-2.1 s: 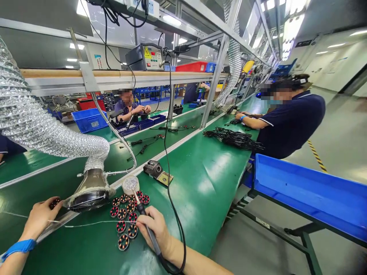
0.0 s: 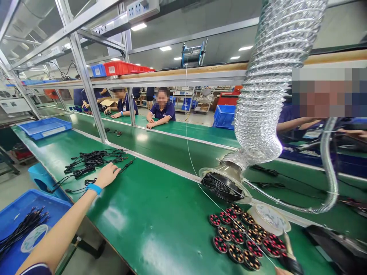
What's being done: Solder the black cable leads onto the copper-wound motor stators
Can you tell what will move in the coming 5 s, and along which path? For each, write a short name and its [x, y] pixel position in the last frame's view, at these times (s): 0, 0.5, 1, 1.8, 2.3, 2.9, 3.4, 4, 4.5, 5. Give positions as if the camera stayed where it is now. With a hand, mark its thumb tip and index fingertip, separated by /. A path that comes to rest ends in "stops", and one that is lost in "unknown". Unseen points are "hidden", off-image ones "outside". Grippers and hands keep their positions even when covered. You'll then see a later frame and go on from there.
grey soldering iron: hidden hidden hidden outside outside [201, 241] [199, 220] [207, 222] [211, 222] [207, 222]
coiled black cable: [95, 181] [105, 174] [108, 176] [143, 187] [136, 185] [142, 193] [140, 190] [140, 190] [141, 189] [143, 190]
red copper-wound stator: hidden hidden hidden hidden [220, 242] [201, 224] [188, 213] [190, 213] [194, 213] [193, 213]
thin silver solder wire: [190, 157] [190, 157] [190, 157] [165, 179] [145, 172] [160, 184] [161, 176] [165, 173] [167, 174] [169, 173]
left hand: [120, 169]/[117, 172] [127, 164]/[122, 166] [139, 163]/[136, 166] [187, 250]/[198, 243] [168, 206]/[167, 206] [175, 233]/[170, 227] [187, 210]/[184, 213] [189, 220]/[187, 217] [191, 212]/[191, 211] [189, 205]/[186, 209]

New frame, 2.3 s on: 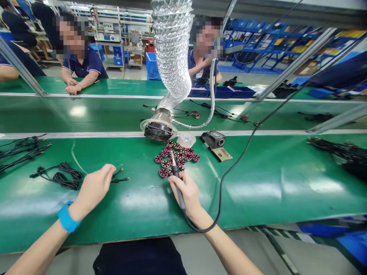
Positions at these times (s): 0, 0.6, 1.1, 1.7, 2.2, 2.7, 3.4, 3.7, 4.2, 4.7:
grey soldering iron: [178, 186] [152, 181] [148, 168] [153, 165] [156, 164] [153, 166] stops
coiled black cable: [68, 177] [83, 180] [81, 177] [80, 178] [79, 177] [82, 176] stops
red copper-wound stator: [163, 173] [150, 170] [139, 167] [141, 167] [143, 165] stops
thin silver solder wire: [75, 157] [98, 159] [103, 149] [107, 145] stops
left hand: [118, 174]/[118, 174] [132, 190]/[127, 188] [137, 166]/[137, 169] [140, 173]/[140, 171] [139, 167]/[141, 165] [137, 162]/[136, 166] [140, 165]/[136, 171] [140, 164]/[136, 171] [139, 162]/[138, 166] [140, 165]/[138, 169]
right hand: [171, 179]/[166, 178] [151, 179]/[143, 174] [145, 175]/[138, 162] [139, 168]/[144, 158] [140, 168]/[146, 158] [139, 172]/[142, 159] stops

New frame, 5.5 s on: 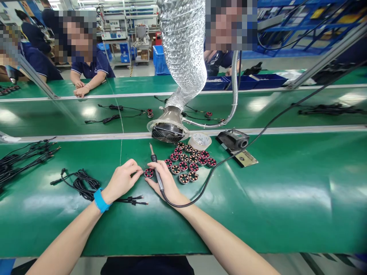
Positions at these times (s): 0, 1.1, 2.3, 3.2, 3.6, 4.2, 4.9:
grey soldering iron: [158, 174] [158, 174] [155, 174] [163, 172] [160, 174] [150, 181] [175, 174]
thin silver solder wire: [122, 145] [113, 147] [114, 145] [121, 145] [119, 147] [113, 148] [113, 150]
left hand: [143, 171]/[145, 174] [143, 167]/[143, 173] [139, 179]/[137, 184] [145, 176]/[142, 181] [143, 179]/[142, 183] [142, 175]/[140, 180] [137, 172]/[137, 176]
right hand: [148, 178]/[147, 165] [147, 177]/[147, 165] [146, 177]/[144, 166] [146, 173]/[150, 163] [148, 172]/[147, 167] [146, 176]/[137, 172] [164, 168]/[159, 169]

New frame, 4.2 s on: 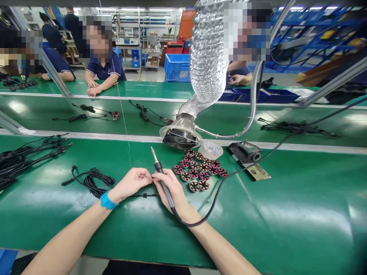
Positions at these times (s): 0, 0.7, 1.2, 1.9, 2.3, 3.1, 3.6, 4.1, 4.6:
grey soldering iron: [165, 186] [189, 181] [185, 185] [184, 185] [184, 185] [186, 183] [185, 183] [180, 184] [163, 179]
left hand: [156, 179]/[152, 183] [149, 175]/[148, 179] stops
right hand: [159, 181]/[152, 176] [178, 175]/[172, 174] [172, 179]/[167, 178] [171, 179]/[166, 179] [172, 178]/[166, 179] [174, 177]/[168, 177] [174, 176]/[168, 177] [168, 177]/[164, 173] [156, 176]/[151, 166]

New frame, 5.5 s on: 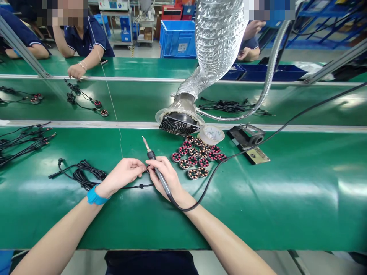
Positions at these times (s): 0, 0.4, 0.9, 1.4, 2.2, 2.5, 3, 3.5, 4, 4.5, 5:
grey soldering iron: [159, 173] [169, 173] [187, 185] [184, 184] [185, 183] [187, 181] [187, 181] [176, 178] [159, 174] [160, 175] [163, 175]
right hand: [152, 170]/[145, 162] [159, 167]/[154, 160] [173, 177]/[165, 178] [170, 177]/[163, 179] [172, 175]/[164, 178] [174, 174]/[167, 176] [175, 172]/[167, 174] [164, 169]/[158, 165] [151, 170]/[144, 161] [154, 172]/[147, 163] [156, 174]/[150, 162]

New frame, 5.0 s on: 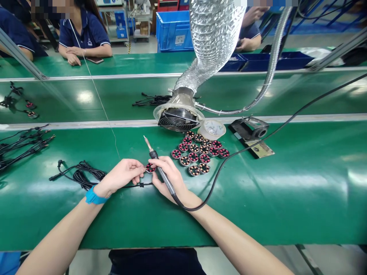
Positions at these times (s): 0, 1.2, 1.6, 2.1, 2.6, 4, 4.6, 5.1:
grey soldering iron: [163, 173] [186, 187] [184, 187] [187, 184] [186, 186] [171, 175] [164, 171] [161, 170]
right hand: [156, 173]/[148, 161] [173, 178]/[165, 180] [171, 177]/[163, 181] [173, 175]/[166, 177] [173, 175]/[166, 179] [161, 166]/[155, 162] [156, 173]/[151, 155] [153, 171]/[150, 155]

